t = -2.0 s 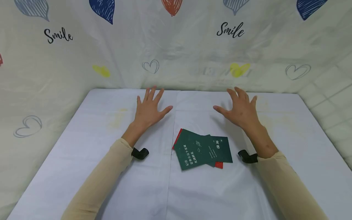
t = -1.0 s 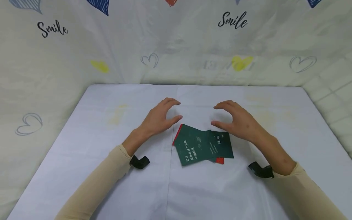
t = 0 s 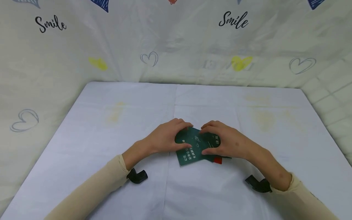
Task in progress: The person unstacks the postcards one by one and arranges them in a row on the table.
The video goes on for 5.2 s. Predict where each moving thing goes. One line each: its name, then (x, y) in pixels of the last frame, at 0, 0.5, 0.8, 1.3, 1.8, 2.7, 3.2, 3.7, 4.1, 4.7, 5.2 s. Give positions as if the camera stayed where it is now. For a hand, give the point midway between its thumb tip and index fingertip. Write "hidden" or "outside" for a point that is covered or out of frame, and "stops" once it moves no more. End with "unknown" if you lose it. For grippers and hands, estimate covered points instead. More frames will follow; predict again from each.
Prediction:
green postcard with three lines of white text and a small drawing: (194, 145) (194, 145) (195, 145) (195, 147) (194, 142) (189, 133) (185, 124) (183, 120) (181, 119) (176, 112) (172, 111)
left hand: (197, 137) (198, 145) (197, 148) (196, 149) (195, 146) (187, 136) (178, 124) (174, 119) (172, 118) (164, 114) (160, 113)
right hand: (206, 145) (204, 151) (205, 153) (204, 148) (203, 142) (202, 136) (200, 129) (197, 126) (195, 124) (194, 112) (192, 110)

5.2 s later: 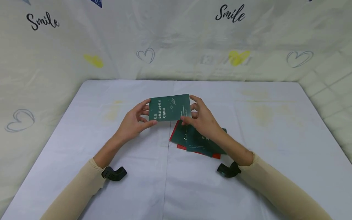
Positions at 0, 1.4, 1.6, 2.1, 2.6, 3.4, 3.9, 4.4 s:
green postcard with three lines of white text and a small drawing: (170, 108) (150, 105) (147, 105) (143, 104) (136, 101) (121, 105) (113, 106) (105, 108)
left hand: (158, 110) (138, 106) (136, 106) (131, 105) (123, 105) (107, 106) (101, 108) (94, 109)
right hand: (190, 106) (172, 104) (169, 104) (164, 105) (157, 104) (140, 111) (132, 112) (123, 114)

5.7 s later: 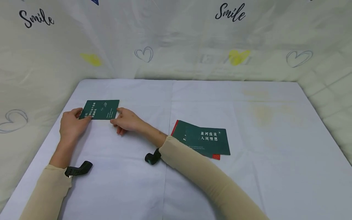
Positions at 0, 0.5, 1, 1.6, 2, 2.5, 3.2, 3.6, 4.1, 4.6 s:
left hand: (87, 112) (87, 112) (86, 112) (87, 111) (95, 102) (134, 103) (168, 118) (180, 125) (187, 132) (188, 135)
right hand: (118, 115) (118, 115) (118, 116) (126, 116) (140, 107) (161, 113) (189, 118) (203, 124) (214, 134) (218, 143)

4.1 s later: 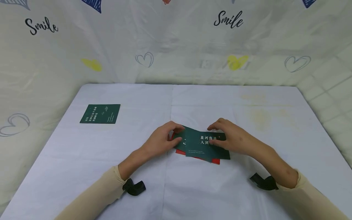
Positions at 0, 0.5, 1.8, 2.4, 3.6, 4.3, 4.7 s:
green postcard with two lines of white text and a star: (207, 145) (207, 145) (207, 147) (205, 147) (198, 133) (190, 127) (186, 121)
left hand: (187, 135) (188, 138) (198, 147) (197, 146) (192, 133) (182, 127) (177, 120)
right hand: (214, 137) (218, 146) (219, 152) (217, 151) (220, 125) (214, 124) (209, 119)

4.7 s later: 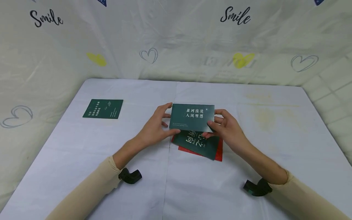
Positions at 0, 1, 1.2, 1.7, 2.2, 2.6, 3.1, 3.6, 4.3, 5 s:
green postcard with two lines of white text and a star: (193, 117) (178, 114) (174, 113) (164, 111) (158, 109) (152, 108) (147, 109) (142, 109) stops
left hand: (181, 117) (168, 116) (164, 115) (153, 114) (147, 114) (141, 113) (135, 114) (132, 114) (132, 114) (133, 116)
right hand: (213, 117) (202, 114) (198, 114) (187, 113) (180, 114) (174, 112) (167, 112) (162, 112) stops

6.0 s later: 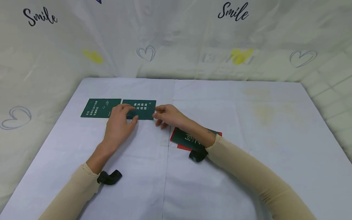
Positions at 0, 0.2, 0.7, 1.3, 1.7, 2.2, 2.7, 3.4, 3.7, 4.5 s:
left hand: (139, 113) (143, 113) (157, 114) (172, 123) (176, 127) (179, 130) (185, 132) stops
right hand: (158, 112) (158, 113) (163, 114) (180, 116) (190, 118) (198, 125) (199, 134) (201, 140) (202, 138) (202, 135)

